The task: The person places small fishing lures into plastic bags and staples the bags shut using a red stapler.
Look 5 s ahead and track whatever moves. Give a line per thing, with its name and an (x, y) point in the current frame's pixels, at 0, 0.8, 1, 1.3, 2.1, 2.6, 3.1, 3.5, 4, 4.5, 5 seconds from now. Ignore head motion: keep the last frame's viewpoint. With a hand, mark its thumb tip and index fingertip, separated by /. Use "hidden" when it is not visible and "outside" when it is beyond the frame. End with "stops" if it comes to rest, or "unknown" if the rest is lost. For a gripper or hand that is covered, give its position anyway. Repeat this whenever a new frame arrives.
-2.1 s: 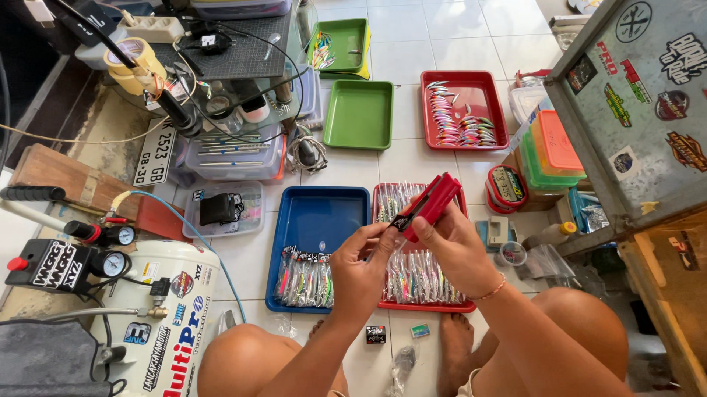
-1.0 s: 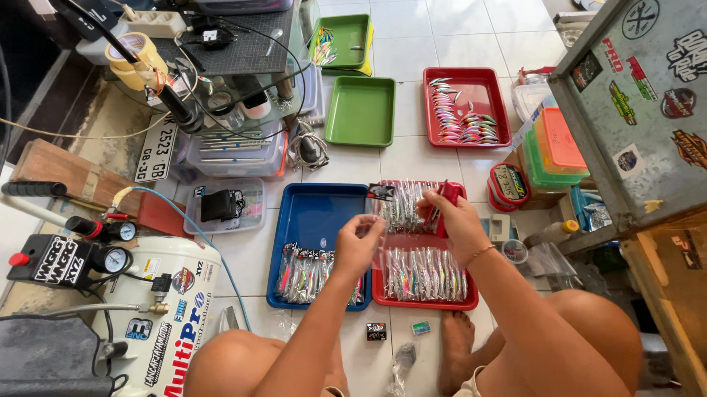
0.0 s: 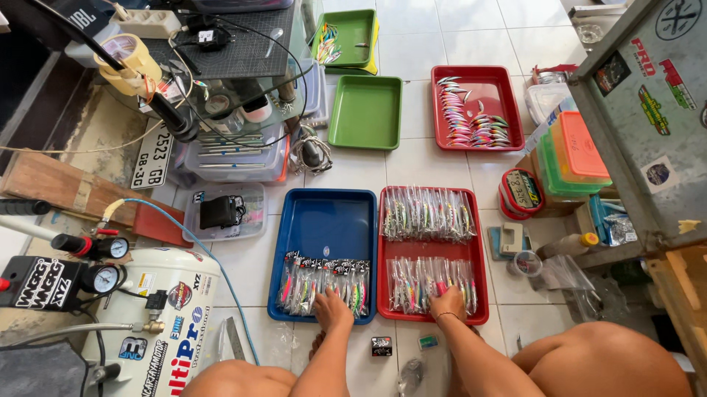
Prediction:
red stapler: (441, 289) (395, 267) (378, 338) (377, 347) (494, 237) (480, 260) (472, 255) (471, 257) (472, 250) (473, 251) (479, 232)
bagged pink spotted lure: hidden (378, 249) (372, 277) (378, 279) (398, 287) (406, 302) (402, 305) (404, 308) (401, 300) (400, 306) (399, 297)
black header card: hidden hidden hidden hidden (429, 235) (420, 255) (415, 253) (416, 256) (411, 249) (412, 249) (405, 246)
left hand: (338, 309)/(328, 291) (361, 199)/(372, 200) (366, 227)/(373, 230) (364, 240)/(375, 241) (403, 259)/(399, 250) (425, 272)/(420, 268) (419, 271)/(417, 267) (424, 274)/(420, 269) (404, 260)/(402, 253) (397, 258)/(401, 252) (389, 259)/(392, 250)
right hand: (430, 294)/(443, 298) (374, 274)/(379, 278) (379, 353)/(382, 336) (389, 342)/(384, 345) (445, 233)/(440, 225) (432, 252)/(434, 245) (431, 253)/(431, 248) (428, 252)/(427, 249) (437, 244)/(428, 243) (431, 246)/(432, 244) (500, 204)/(466, 207)

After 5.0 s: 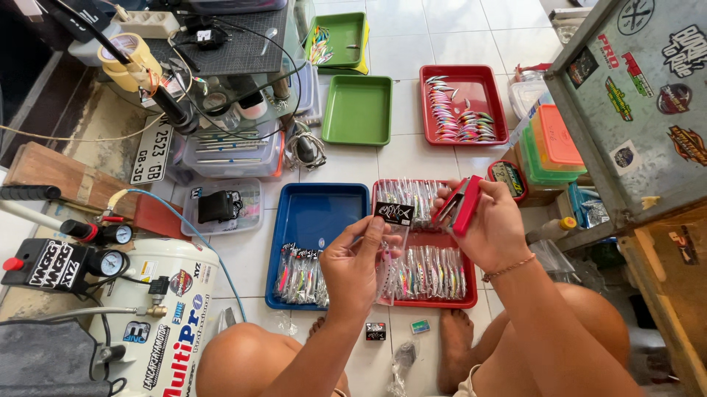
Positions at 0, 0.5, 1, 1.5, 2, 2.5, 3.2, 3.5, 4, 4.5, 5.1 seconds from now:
red stapler: (461, 205) (456, 178) (432, 200) (435, 201) (458, 202) (436, 216) (426, 213) (418, 208) (404, 281) (415, 276) (373, 291)
bagged pink spotted lure: (389, 258) (386, 254) (392, 256) (393, 256) (387, 253) (383, 274) (379, 266) (361, 236) (313, 271) (324, 271) hidden
bagged multicolored lure: hidden hidden hidden hidden hidden hidden hidden hidden hidden (392, 264) (364, 211)
black header card: (393, 213) (395, 212) (402, 216) (403, 218) (398, 212) (394, 229) (388, 226) (366, 209) (316, 256) (327, 252) hidden
left hand: (379, 224)/(382, 217) (380, 223)/(381, 218) (392, 227)/(391, 220) (394, 227)/(395, 221) (385, 221)/(386, 218) (384, 219)/(388, 219) (385, 217)/(384, 215) (358, 216)/(362, 218) (314, 267)/(312, 263) (337, 259)/(333, 257) (342, 160)/(355, 153)
right hand: (478, 179)/(449, 183) (483, 178)/(438, 167) (432, 213)/(421, 188) (429, 217)/(424, 198) (441, 198)/(442, 188) (402, 226)/(403, 222) (394, 223)/(397, 219) (403, 199)/(403, 207) (390, 287)/(408, 279) (391, 283)/(404, 278) (363, 309)/(367, 296)

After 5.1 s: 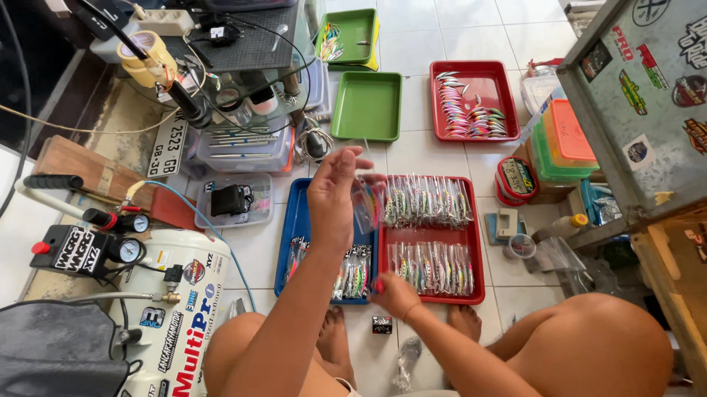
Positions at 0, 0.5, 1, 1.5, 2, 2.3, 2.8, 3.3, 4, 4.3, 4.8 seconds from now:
red stapler: (379, 287) (381, 319) (474, 182) (456, 213) (453, 210) (453, 210) (453, 211) (455, 208) (453, 209) (461, 197) (456, 172)
bagged multicolored lure: (369, 205) (365, 230) (386, 237) (402, 245) (394, 245) stops
black header card: hidden hidden (427, 187) (414, 217) (404, 209) stops
left hand: (348, 155)/(360, 149) (346, 189)/(355, 189) (394, 206)/(395, 205) (419, 228)/(418, 226) (404, 221)/(403, 215) (403, 221)/(402, 215) (403, 216)/(408, 216) (392, 212)/(394, 209) (401, 212)/(399, 210) (392, 213)/(394, 211) (391, 213)/(392, 209)
right hand: (369, 304)/(373, 292) (385, 319)/(386, 323) (433, 186)/(435, 176) (420, 219)/(422, 216) (417, 215)/(418, 210) (417, 211)/(417, 208) (418, 207)/(419, 205) (424, 210)/(424, 204) (421, 210)/(421, 207) (476, 172)/(445, 177) (472, 169)/(438, 167)

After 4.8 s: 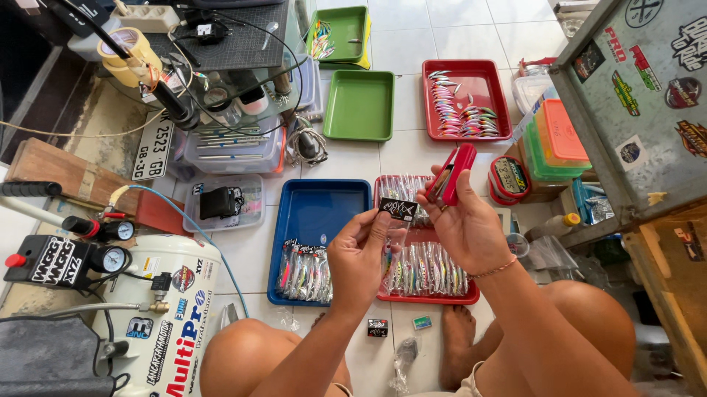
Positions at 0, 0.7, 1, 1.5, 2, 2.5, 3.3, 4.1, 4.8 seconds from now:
red stapler: (452, 174) (433, 199) (434, 200) (444, 203) (426, 208) (429, 247) (432, 280) (405, 240) (372, 326)
bagged multicolored lure: (391, 250) (395, 253) (397, 254) (391, 251) (385, 267) (320, 257) (296, 270) hidden hidden
bagged pink spotted lure: hidden hidden hidden hidden hidden hidden hidden (382, 227) (354, 234)
black header card: (398, 208) (402, 213) (403, 214) (398, 210) (388, 218) (320, 239) (294, 245) hidden hidden
left hand: (387, 218)/(388, 213) (393, 225)/(396, 219) (395, 225)/(398, 219) (388, 216)/(387, 215) (384, 213)/(388, 210) (323, 259)/(321, 256) (300, 277)/(287, 269) (385, 219)/(372, 206) (341, 195)/(341, 194)
right hand: (468, 171)/(434, 169) (412, 225)/(414, 193) (412, 222)/(416, 198) (415, 205)/(417, 202) (391, 216)/(396, 213) (417, 253)/(424, 257) (424, 286)/(443, 279) (380, 250)/(391, 241) (384, 323)/(379, 328)

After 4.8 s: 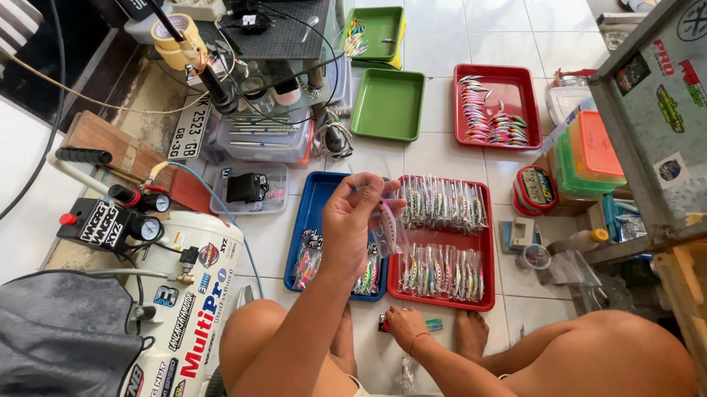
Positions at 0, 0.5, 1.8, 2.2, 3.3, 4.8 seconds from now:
red stapler: (386, 322) (440, 203) (492, 219) (498, 210) (490, 215) (481, 178)
bagged pink spotted lure: (387, 223) (388, 229) (430, 258) (425, 251) (423, 256) (420, 243)
black header card: hidden (418, 202) (449, 219) (438, 206) (437, 207) (430, 204)
left hand: (378, 183)/(377, 183) (395, 193)/(397, 184) (447, 233)/(454, 230) (428, 215)/(439, 216) (424, 215)/(425, 212) (415, 213)/(414, 210)
right hand: (398, 320)/(392, 324) (420, 205)/(421, 204) (451, 217)/(451, 210) (461, 207)/(457, 202) (456, 207)/(459, 205) (506, 176)/(467, 164)

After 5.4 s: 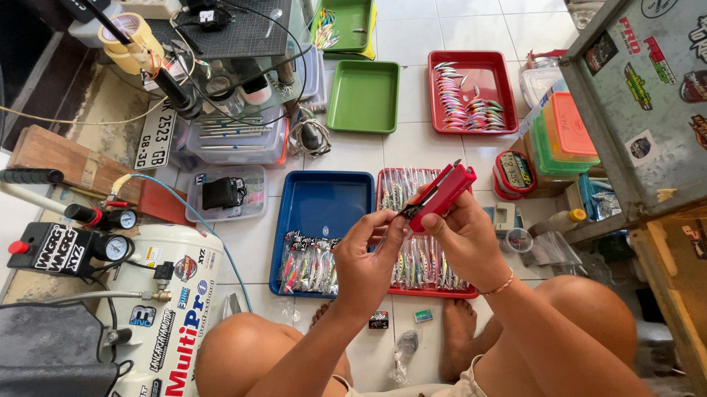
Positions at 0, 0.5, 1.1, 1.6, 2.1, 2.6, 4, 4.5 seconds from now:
red stapler: (440, 196) (445, 189) (444, 210) (444, 189) (422, 268) (422, 272) (374, 312) (462, 172)
bagged pink spotted lure: (397, 247) (399, 242) (389, 269) (373, 216) (315, 256) (307, 263) hidden hidden
bagged blue and yellow lure: hidden hidden hidden hidden hidden hidden (358, 224) (382, 232)
black header card: (410, 210) (407, 206) (400, 222) (374, 178) (319, 241) (305, 241) hidden hidden
left hand: (401, 223)/(399, 214) (398, 221)/(396, 213) (393, 212)/(398, 211) (382, 207)/(381, 207) (323, 262)/(318, 256) (322, 266)/(306, 260) (342, 188)/(354, 183) (386, 202)/(387, 202)
right hand: (428, 216)/(424, 188) (438, 203)/(423, 179) (410, 219)/(411, 215) (427, 173)/(424, 175) (406, 275)/(426, 268) (412, 279)/(425, 275) (384, 314)/(378, 312) (422, 179)/(424, 169)

